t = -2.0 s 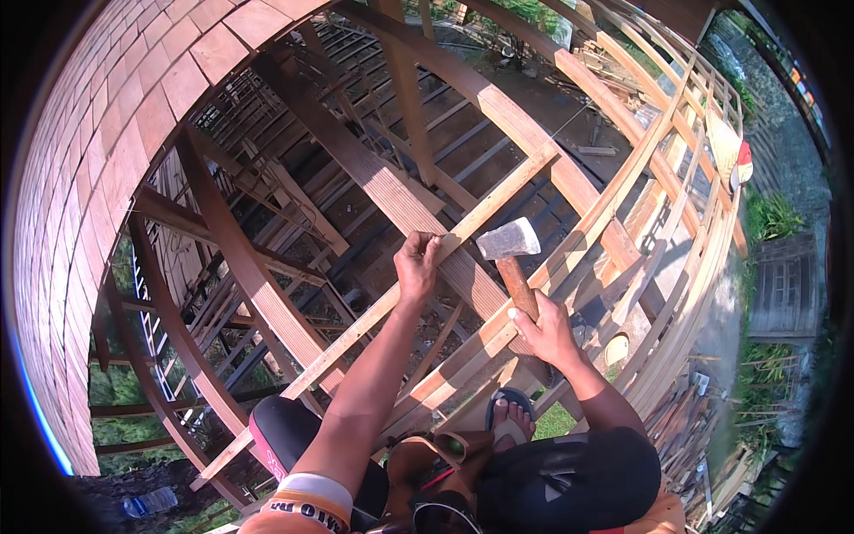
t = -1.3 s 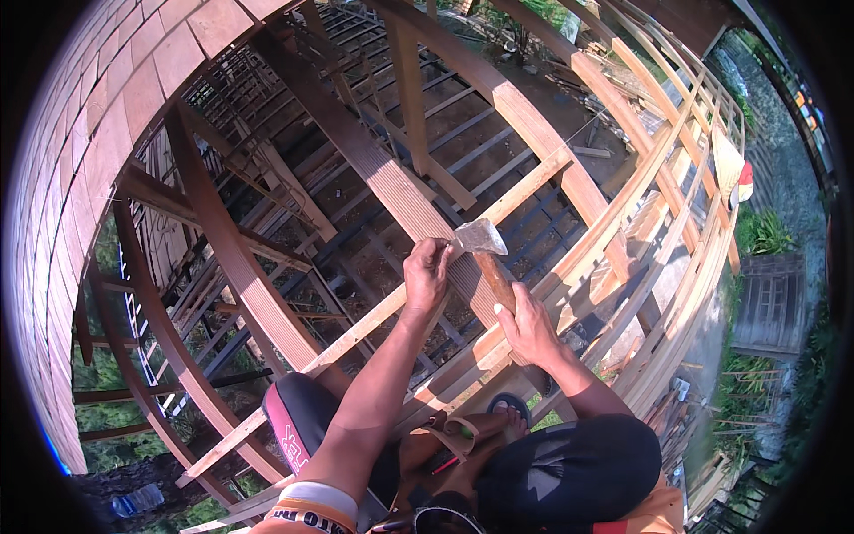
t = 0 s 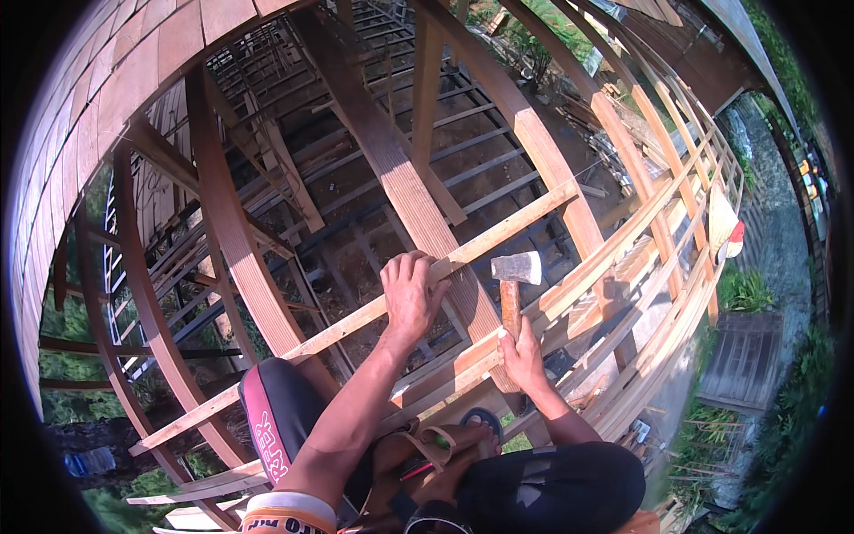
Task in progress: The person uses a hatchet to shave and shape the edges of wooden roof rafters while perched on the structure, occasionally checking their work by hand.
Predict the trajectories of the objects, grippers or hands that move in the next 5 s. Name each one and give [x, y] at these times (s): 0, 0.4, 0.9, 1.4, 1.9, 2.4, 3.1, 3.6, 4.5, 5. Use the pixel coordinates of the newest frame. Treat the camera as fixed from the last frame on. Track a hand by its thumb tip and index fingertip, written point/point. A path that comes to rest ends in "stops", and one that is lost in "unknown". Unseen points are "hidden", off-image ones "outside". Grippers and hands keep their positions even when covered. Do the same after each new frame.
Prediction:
steel hatchet with wooden handle: [511, 288] [494, 294] [511, 247] [516, 277] [493, 290] [480, 277] [548, 290] [596, 281] [484, 288] [488, 300]
left hand: [442, 285]/[430, 260] [414, 286]/[398, 280] [419, 287]/[400, 283] [426, 286]/[407, 283] [426, 286]/[407, 283] [424, 287]/[406, 284] [422, 288]/[404, 287] [422, 286]/[403, 285] [407, 280]/[387, 278] [405, 281]/[386, 278]
right hand: [499, 335]/[508, 326] [489, 339]/[501, 329] [516, 298]/[526, 281] [509, 322]/[526, 300] [491, 329]/[507, 307] [487, 321]/[503, 297] [516, 327]/[528, 311] [538, 320]/[555, 290] [453, 317]/[453, 314] [485, 304]/[495, 289]

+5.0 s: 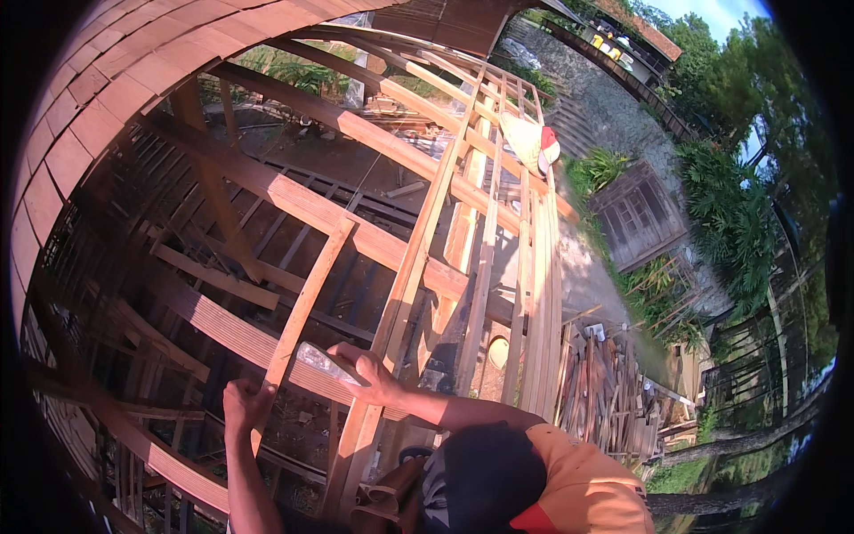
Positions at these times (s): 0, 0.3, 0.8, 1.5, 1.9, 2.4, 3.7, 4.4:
steel hatchet with wooden handle: [334, 368] [331, 366] [345, 362] [354, 349] [393, 357] [363, 349] [355, 384] [348, 338]
left hand: [271, 392]/[257, 399] [278, 391]/[263, 399] [281, 394]/[265, 402] [287, 389]/[275, 394] [284, 391]/[272, 397] [284, 391]/[271, 399] [283, 390]/[271, 396] [285, 385]/[273, 390]
right hand: [334, 374]/[332, 357] [337, 368]/[336, 357] [350, 370]/[350, 353] [351, 365]/[349, 345] [352, 375]/[346, 351] [338, 355]/[341, 336] [356, 404]/[354, 387] [342, 377]/[351, 364]

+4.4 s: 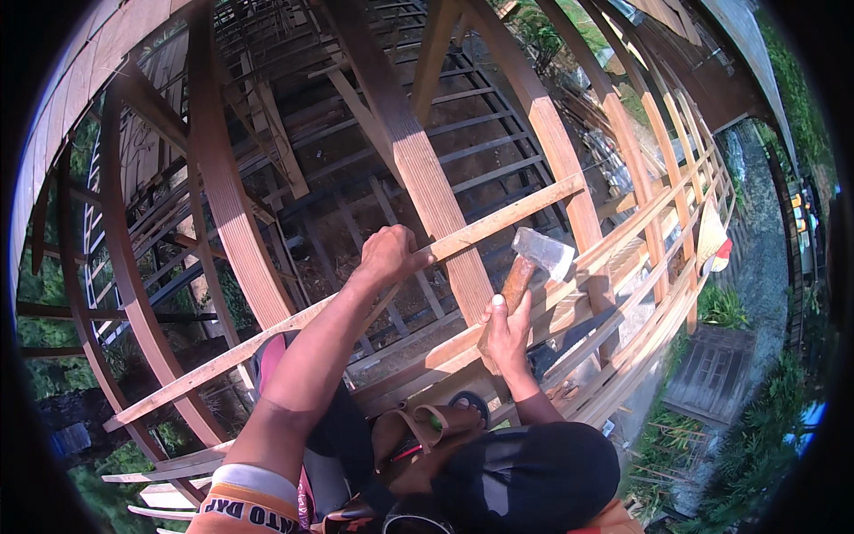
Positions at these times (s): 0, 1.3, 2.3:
steel hatchet with wooden handle: [526, 268] [476, 286] [473, 295]
right hand: [495, 295]/[505, 290] [449, 295]/[445, 296] [448, 308]/[445, 304]

